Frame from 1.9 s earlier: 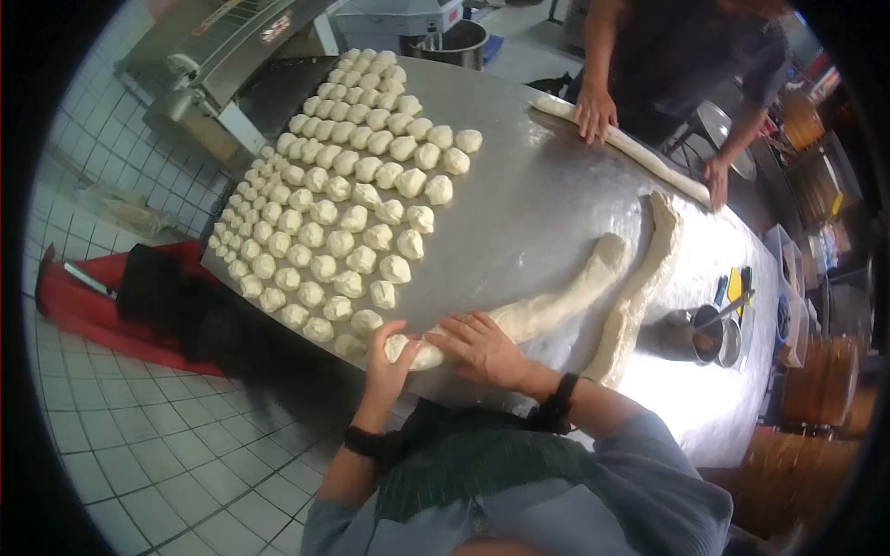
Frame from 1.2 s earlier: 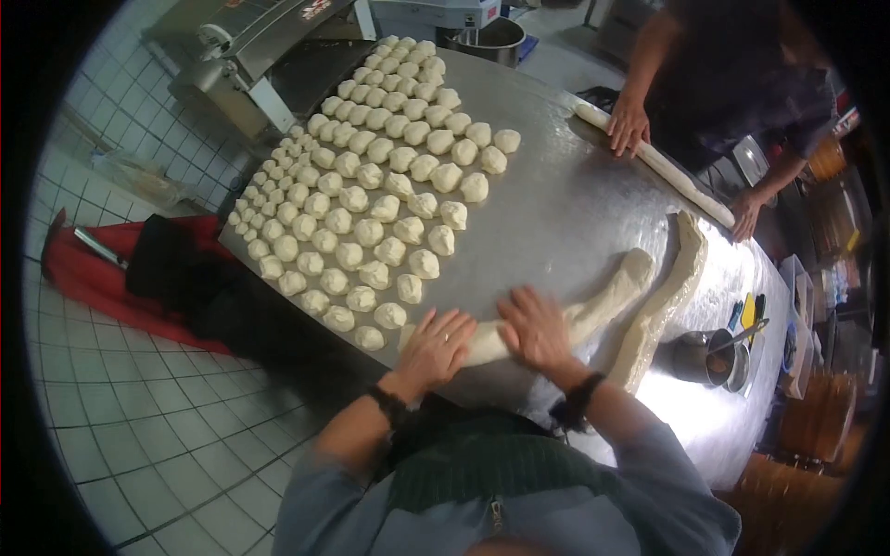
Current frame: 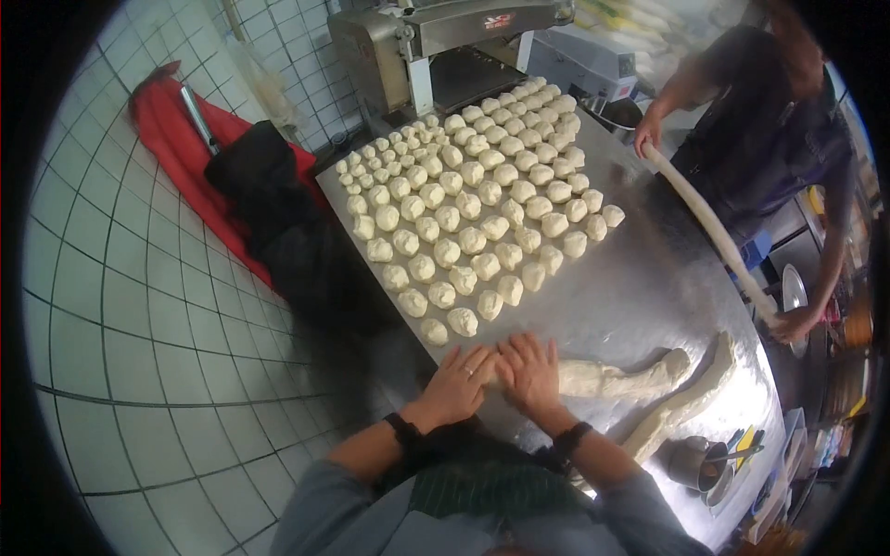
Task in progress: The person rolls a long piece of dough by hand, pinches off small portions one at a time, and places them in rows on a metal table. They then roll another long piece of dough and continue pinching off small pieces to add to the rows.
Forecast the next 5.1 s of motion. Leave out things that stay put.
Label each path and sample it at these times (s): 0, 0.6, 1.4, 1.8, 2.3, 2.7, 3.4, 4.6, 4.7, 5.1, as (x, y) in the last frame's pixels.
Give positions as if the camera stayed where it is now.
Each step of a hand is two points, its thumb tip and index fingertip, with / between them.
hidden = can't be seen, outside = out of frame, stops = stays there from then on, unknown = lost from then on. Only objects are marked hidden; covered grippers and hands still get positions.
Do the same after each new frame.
long thick dough log: (570, 378) (572, 378) (568, 395) (570, 397) (564, 398) (558, 402) (588, 394) (568, 400) (582, 401) (610, 388)
small dough piece: hidden hidden hidden hidden (481, 378) (457, 362) stops
left hand: (481, 384)/(494, 359) (438, 371)/(433, 365) (497, 391)/(503, 372) (520, 394)/(507, 359) (504, 417)/(505, 402) (484, 415)/(483, 409) (528, 378)/(519, 338) (500, 375)/(503, 373) (513, 361)/(515, 353) (552, 395)/(554, 344)
right hand: (501, 369)/(504, 341) (495, 389)/(499, 350) (475, 406)/(475, 365) (474, 382)/(485, 348) (467, 385)/(470, 364) (458, 379)/(449, 347) (500, 399)/(500, 355) (515, 371)/(519, 328) (520, 390)/(516, 345) (529, 379)/(534, 347)

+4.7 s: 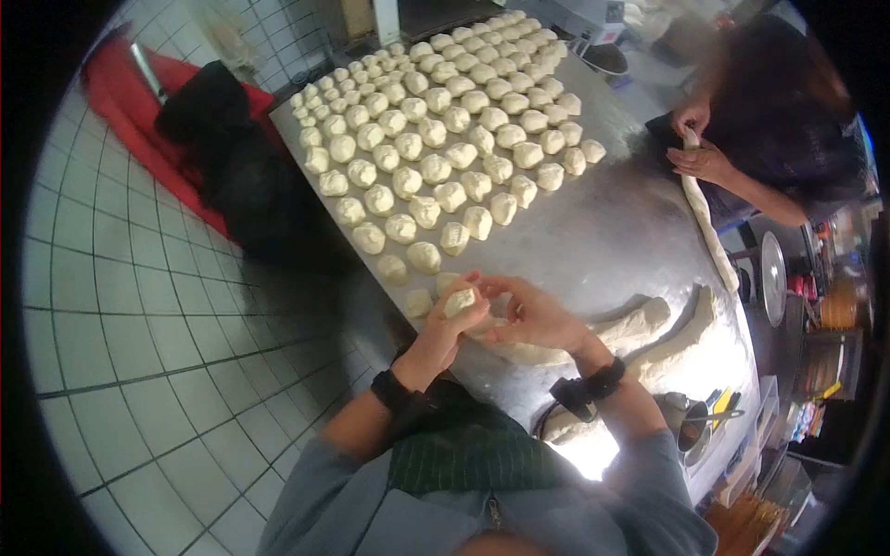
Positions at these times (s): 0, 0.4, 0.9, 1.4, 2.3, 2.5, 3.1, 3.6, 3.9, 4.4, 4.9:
long thick dough log: (559, 350) (592, 337) (548, 357) (582, 338) (547, 309) (537, 329) (531, 381) (529, 364) (520, 364) stops
small dough piece: hidden (511, 302) (500, 252) (479, 268) stops
small dough piece: hidden hidden hidden hidden hidden hidden hidden (539, 306) (535, 304) (500, 245) (504, 249)
left hand: (480, 303)/(483, 294) (526, 343)/(528, 283) (500, 351)/(499, 341) (498, 293)/(508, 283) (513, 350)/(530, 251) (486, 386)/(514, 360) (542, 359)/(545, 310) (546, 356)/(524, 279) (540, 330)/(539, 291) (495, 308)/(497, 304) (506, 292)/(515, 292)
right hand: (489, 336)/(484, 284) (499, 323)/(505, 286) (499, 270)/(499, 235) (520, 288)/(528, 257) (465, 337)/(498, 255) (482, 361)/(509, 251) (525, 349)/(541, 303) (518, 321)/(526, 295) (518, 308)/(528, 282) (494, 260)/(497, 231) (496, 263)/(496, 232)

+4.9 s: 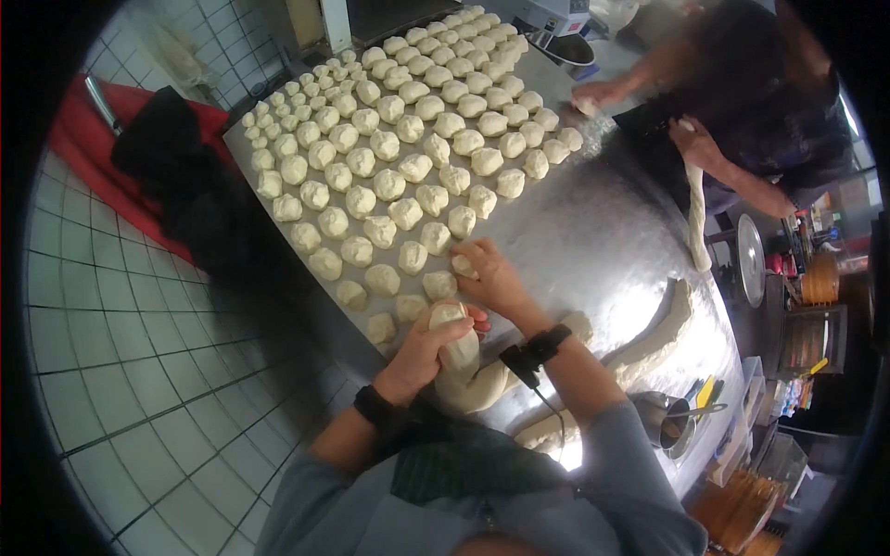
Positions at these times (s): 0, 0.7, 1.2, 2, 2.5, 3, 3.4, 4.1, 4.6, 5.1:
long thick dough log: (484, 388) (484, 386) (493, 384) (494, 376) (503, 384) (501, 362) (517, 360) (510, 361) (502, 358) (528, 367)
small dough piece: hidden (483, 321) (498, 241) (488, 243) stops
small dough piece: hidden hidden hidden (493, 314) (521, 217) (508, 223) stops
small dough piece: hidden hidden hidden hidden hidden hidden (505, 302) (540, 197) (532, 207) (532, 207)
left hand: (465, 317)/(476, 315) (496, 356)/(493, 296) (476, 343)/(476, 331) (490, 319)/(481, 277) (501, 344)/(498, 338) (471, 292)/(476, 282) (510, 336)/(504, 271) (488, 339)/(488, 324) (480, 305)/(482, 283) (517, 361)/(519, 307)
right hand: (458, 279)/(455, 247) (466, 340)/(469, 303) (496, 251)/(500, 222) (479, 337)/(477, 298) (513, 231)/(519, 203) (512, 282)/(517, 239) (490, 330)/(492, 285) (534, 215)/(537, 187) (509, 308)/(513, 261) (486, 332)/(494, 302)

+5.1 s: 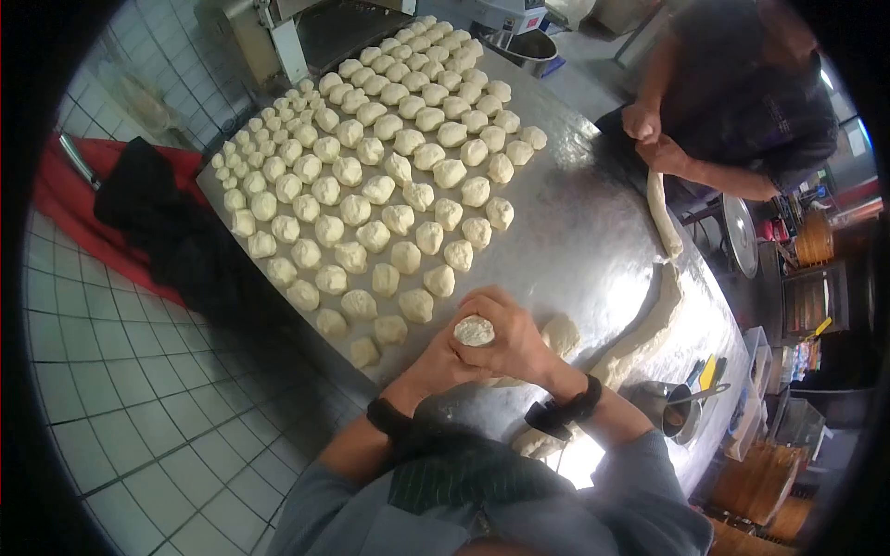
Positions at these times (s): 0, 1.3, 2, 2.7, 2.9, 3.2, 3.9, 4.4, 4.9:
long thick dough log: (506, 377) (477, 403) (469, 454) (451, 452) (476, 455) (492, 450) (460, 454) (484, 448) (485, 444)
small dough piece: (474, 331) (521, 198) stops
small dough piece: hidden hidden (432, 382) (392, 375) stops
small dough piece: hidden hidden hidden hidden hidden (472, 407) (423, 361) stops
left hand: (495, 371)/(492, 317) (463, 380)/(448, 335) (473, 453)/(474, 428) (413, 428)/(417, 417) (451, 416)/(449, 394) (481, 432)/(469, 380) (445, 433)/(445, 422) (467, 412)/(462, 380) (482, 424)/(484, 392)
right hand: (459, 347)/(463, 316) (436, 406)/(422, 350) (426, 398)/(417, 370) (422, 401)/(411, 360) (446, 447)/(432, 395) (461, 436)/(458, 392) (424, 378)/(413, 349) (450, 441)/(434, 390) (453, 413)/(455, 387)

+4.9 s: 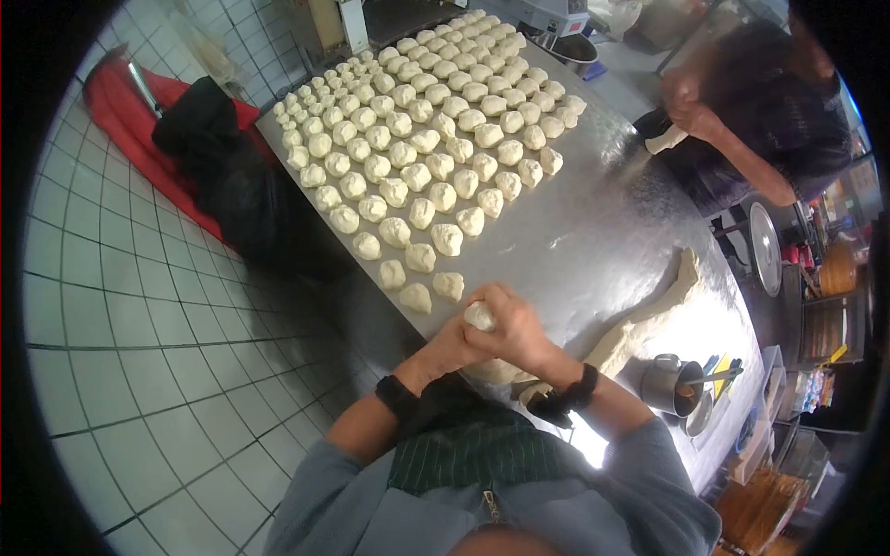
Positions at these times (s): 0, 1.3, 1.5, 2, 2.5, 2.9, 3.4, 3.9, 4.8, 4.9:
long thick dough log: (495, 371) (516, 360) (519, 361) (502, 347) (518, 342) (535, 351) (506, 351) (492, 325) (532, 356) (498, 339)
small dough piece: (480, 316) (472, 263) stops
small dough piece: hidden (495, 312) (508, 309) (500, 235) (497, 242) stops
small dough piece: hidden hidden hidden hidden hidden (521, 295) (530, 220) (516, 222) stops
left hand: (495, 353)/(500, 322) (511, 348)/(502, 278) (515, 350)/(517, 291) (487, 312)/(486, 311) (505, 284)/(506, 274) (531, 340)/(539, 307) (514, 325)/(513, 315) (488, 283)/(493, 276) (547, 376)/(548, 359) (523, 333)/(520, 323)
right hand: (468, 327)/(473, 299) (481, 332)/(485, 294) (488, 327)/(495, 296) (498, 251)/(496, 222) (501, 323)/(503, 282) (505, 309)/(516, 273) (525, 228)/(532, 199) (518, 272)/(525, 233) (532, 228)/(547, 206) (539, 217)/(547, 192)

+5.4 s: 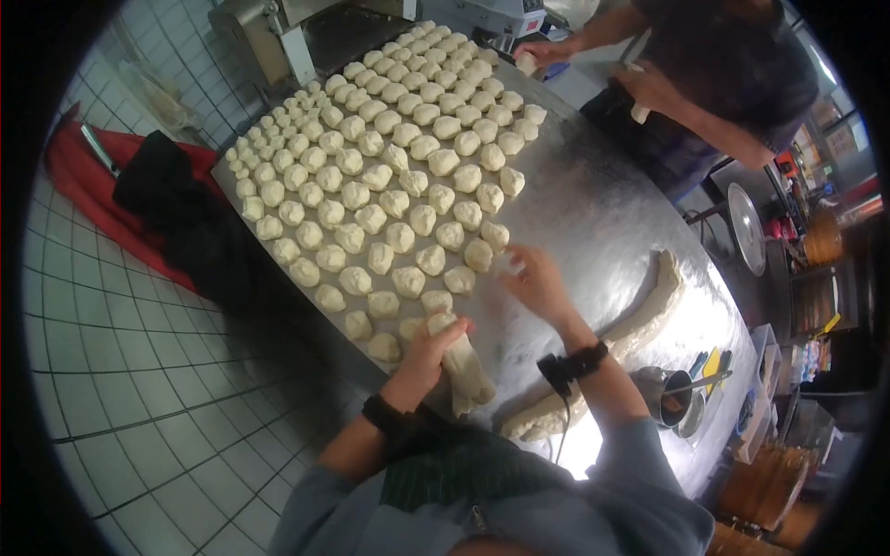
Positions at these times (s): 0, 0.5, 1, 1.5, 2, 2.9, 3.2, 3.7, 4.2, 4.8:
long thick dough log: (460, 364) (481, 370) (490, 371) (464, 355) (479, 345) (490, 343) (524, 336) (481, 348) (492, 334) (494, 356)
small dough piece: hidden (488, 330) (512, 251) (511, 217) stops
left hand: (460, 324)/(463, 319) (502, 370)/(494, 302) (515, 397)/(522, 373) (475, 327)/(473, 334) (495, 322)/(489, 300) (507, 356)/(502, 338) (541, 360)/(537, 304) (468, 361)/(480, 341) (483, 347)/(489, 320) (474, 366)/(488, 344)
right hand: (500, 281)/(505, 247) (475, 347)/(478, 317) (498, 259)/(514, 236) (505, 232)/(515, 204) (467, 354)/(472, 306) (530, 205)/(534, 183) (548, 227)/(563, 202) (493, 348)/(503, 320) (504, 300)/(515, 278) (515, 366)/(508, 339)

